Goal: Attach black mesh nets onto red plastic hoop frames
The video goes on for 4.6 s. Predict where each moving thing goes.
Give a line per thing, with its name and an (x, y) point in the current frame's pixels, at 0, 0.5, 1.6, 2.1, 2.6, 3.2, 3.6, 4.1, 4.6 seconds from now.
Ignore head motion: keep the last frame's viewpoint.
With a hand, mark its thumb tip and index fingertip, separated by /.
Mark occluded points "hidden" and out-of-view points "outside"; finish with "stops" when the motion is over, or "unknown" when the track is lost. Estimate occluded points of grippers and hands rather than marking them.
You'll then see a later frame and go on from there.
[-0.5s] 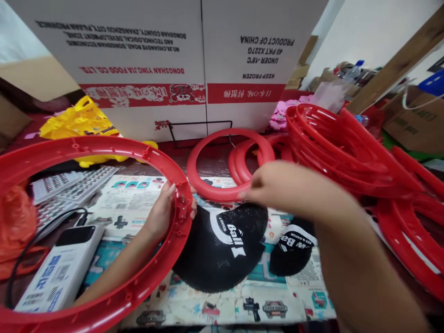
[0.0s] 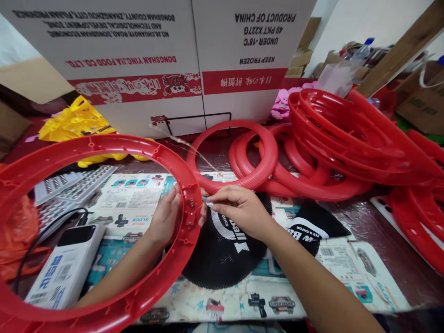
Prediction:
red plastic hoop frame: (94, 231) (101, 234) (115, 235) (114, 236) (123, 240) (130, 236) (129, 233) (131, 232) (134, 237)
thin wire light string: (194, 155) (190, 152) (232, 154) (252, 165) (267, 170) (264, 177) (263, 173) (261, 171) (282, 186)
left hand: (180, 183)/(204, 194) (194, 196)/(208, 190) (223, 229)/(221, 210) (225, 233)/(221, 212) (228, 243)/(228, 225) (231, 247)/(231, 228) (230, 236)/(224, 229) (217, 238)/(224, 224) (205, 239)/(223, 228)
right hand: (209, 204)/(205, 201) (213, 206)/(210, 209) (208, 212)/(207, 217) (210, 212)/(209, 217) (215, 225)/(211, 234) (215, 225)/(212, 234) (215, 222)/(216, 229) (218, 220)/(217, 226) (215, 225)/(213, 234)

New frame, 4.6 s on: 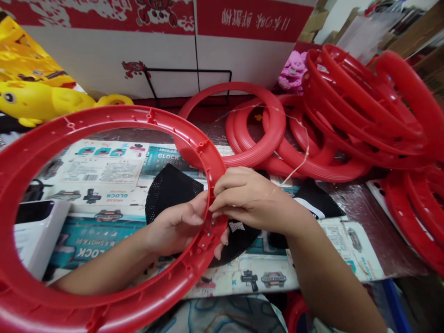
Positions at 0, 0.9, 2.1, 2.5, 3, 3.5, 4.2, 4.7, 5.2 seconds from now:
red plastic hoop frame: (104, 217) (103, 218) (103, 218) (100, 213) (98, 212) (51, 217) (14, 238) outside outside
thin wire light string: (302, 161) (320, 192) (316, 184) (313, 176) (306, 173) (309, 160) (285, 184) (270, 231) (272, 213)
left hand: (202, 220)/(223, 208) (226, 217)/(220, 209) (228, 225)/(222, 212) (226, 221)/(220, 210) (222, 219)/(220, 207) (203, 190)/(212, 179) (154, 136)/(190, 163) (123, 128)/(164, 149) (103, 128)/(150, 145)
right hand: (214, 205)/(211, 214) (214, 195)/(211, 204) (217, 197)/(216, 209) (217, 196)/(216, 207) (218, 192)/(216, 205) (212, 185)/(210, 193) (194, 191)/(191, 193) (177, 209)/(164, 203) (176, 203)/(168, 201)

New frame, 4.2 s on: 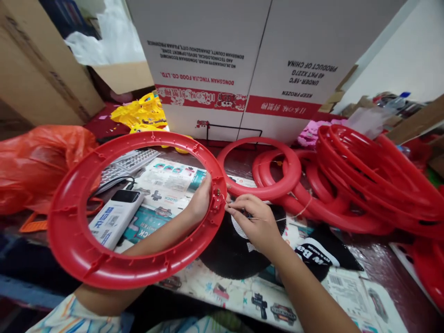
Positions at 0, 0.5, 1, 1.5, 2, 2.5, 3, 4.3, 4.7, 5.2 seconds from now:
red plastic hoop frame: (137, 209) (111, 220) (109, 243) (104, 245) (99, 244) (101, 238) (108, 234) (100, 231) (84, 240) (189, 222)
thin wire light string: (291, 215) (279, 245) (281, 234) (274, 246) (269, 239) (271, 237) (269, 213) (268, 214) (256, 177) (367, 174)
left hand: (213, 169)/(227, 189) (206, 164)/(215, 177) (193, 162)/(206, 173) (188, 161)/(201, 171) (185, 162)/(198, 170) (185, 162)/(200, 172) (189, 164)/(203, 174) (183, 168)/(191, 162) (163, 145)/(173, 144) (103, 134)/(128, 152)
right hand: (229, 208)/(226, 209) (217, 217)/(210, 211) (216, 213)/(211, 211) (211, 223)/(205, 222) (205, 226)/(200, 227) (210, 225)/(203, 224) (207, 229)/(202, 232) (200, 226)/(195, 223) (199, 188)/(189, 187) (262, 173)/(247, 172)

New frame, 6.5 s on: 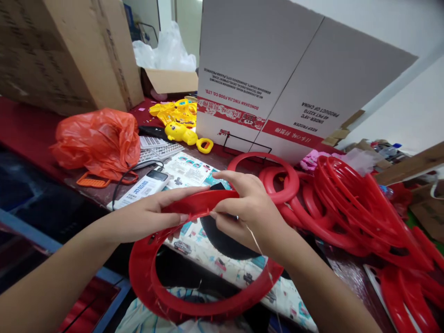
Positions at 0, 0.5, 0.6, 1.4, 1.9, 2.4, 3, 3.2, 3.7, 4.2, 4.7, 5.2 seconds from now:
red plastic hoop frame: (207, 254) (195, 251) (198, 250) (204, 250) (204, 255) (206, 253) (202, 250) (201, 249) (201, 244) (204, 241) (207, 238) (207, 237)
thin wire light string: (261, 252) (263, 260) (265, 257) (285, 304) (278, 290) (270, 285) (256, 288) (259, 280) (264, 287) (261, 269) (254, 269) (271, 285)
left hand: (191, 215)/(204, 189) (209, 221)/(209, 210) (213, 219)/(217, 209) (200, 224)/(213, 206) (207, 224)/(208, 210) (219, 219)/(224, 214) (216, 218)/(227, 207) (214, 216)/(225, 205) (206, 216)/(217, 203) (209, 211)/(221, 201) (228, 206)/(224, 201) (225, 205)/(221, 201)
right hand: (215, 208)/(215, 216) (212, 219)/(214, 228) (215, 219)/(216, 226) (237, 227)/(234, 235) (233, 220)/(230, 229) (225, 219)/(223, 224) (224, 215)/(223, 228) (222, 215)/(224, 225) (237, 216)/(237, 225) (240, 211)/(237, 223) (240, 206)/(236, 219) (243, 215)/(239, 219)

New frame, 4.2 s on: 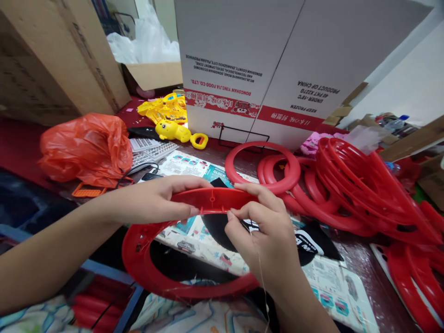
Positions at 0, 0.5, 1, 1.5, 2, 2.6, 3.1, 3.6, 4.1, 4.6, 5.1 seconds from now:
red plastic hoop frame: (200, 244) (203, 241) (203, 240) (199, 241) (194, 240) (193, 240) (191, 237) (192, 234) (190, 234) (185, 235) (185, 239)
thin wire light string: (261, 270) (253, 270) (272, 286) (261, 272) (259, 270) (252, 283) (250, 285) (253, 276) (254, 268) (252, 273) (248, 271)
left hand: (203, 212)/(216, 200) (223, 205)/(220, 199) (219, 204)/(216, 199) (212, 208)/(224, 197) (222, 208)/(220, 204) (212, 203)/(224, 190) (219, 206)/(217, 203) (222, 207)/(214, 208) (224, 210)/(217, 209) stops
right hand: (235, 209)/(233, 222) (235, 204)/(232, 218) (240, 212)/(236, 218) (238, 213)/(239, 226) (237, 209)/(235, 218) (242, 217)/(238, 224) (243, 217)/(241, 230) (235, 216)/(231, 216) (238, 210)/(235, 222) (235, 214)/(227, 215) (235, 213)/(230, 218)

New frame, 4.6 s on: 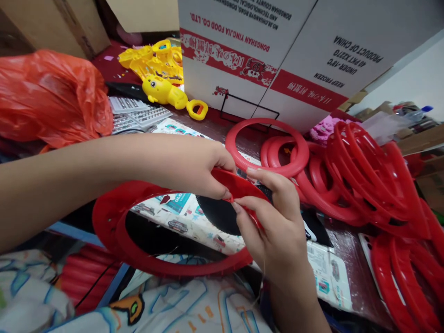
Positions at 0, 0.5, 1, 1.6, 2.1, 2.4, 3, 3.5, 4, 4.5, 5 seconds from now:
red plastic hoop frame: (179, 222) (179, 224) (178, 221) (195, 220) (194, 217) (189, 215) (189, 216) (189, 215) (184, 219) (179, 223) (183, 221)
thin wire light string: (262, 277) (256, 273) (259, 277) (269, 273) (265, 270) (254, 265) (261, 270) (257, 267) (251, 267) (252, 272) (248, 271)
left hand: (225, 192)/(219, 192) (226, 192)/(221, 191) (215, 185)/(234, 184) (227, 193)/(247, 184) (231, 186)/(231, 185) (218, 185)/(211, 180) (217, 183)/(214, 177) (215, 184)/(214, 179) (213, 183)/(217, 180) (219, 189)/(212, 183) (217, 190)/(210, 182)
right hand: (243, 202)/(233, 203) (242, 200)/(236, 206) (245, 216)/(241, 216) (249, 207)/(244, 209) (244, 204)/(241, 201) (238, 208)/(231, 196) (241, 214)/(237, 208) (238, 216)/(231, 213) (237, 211)/(231, 207) (234, 211)/(227, 204) (235, 215)/(231, 209)

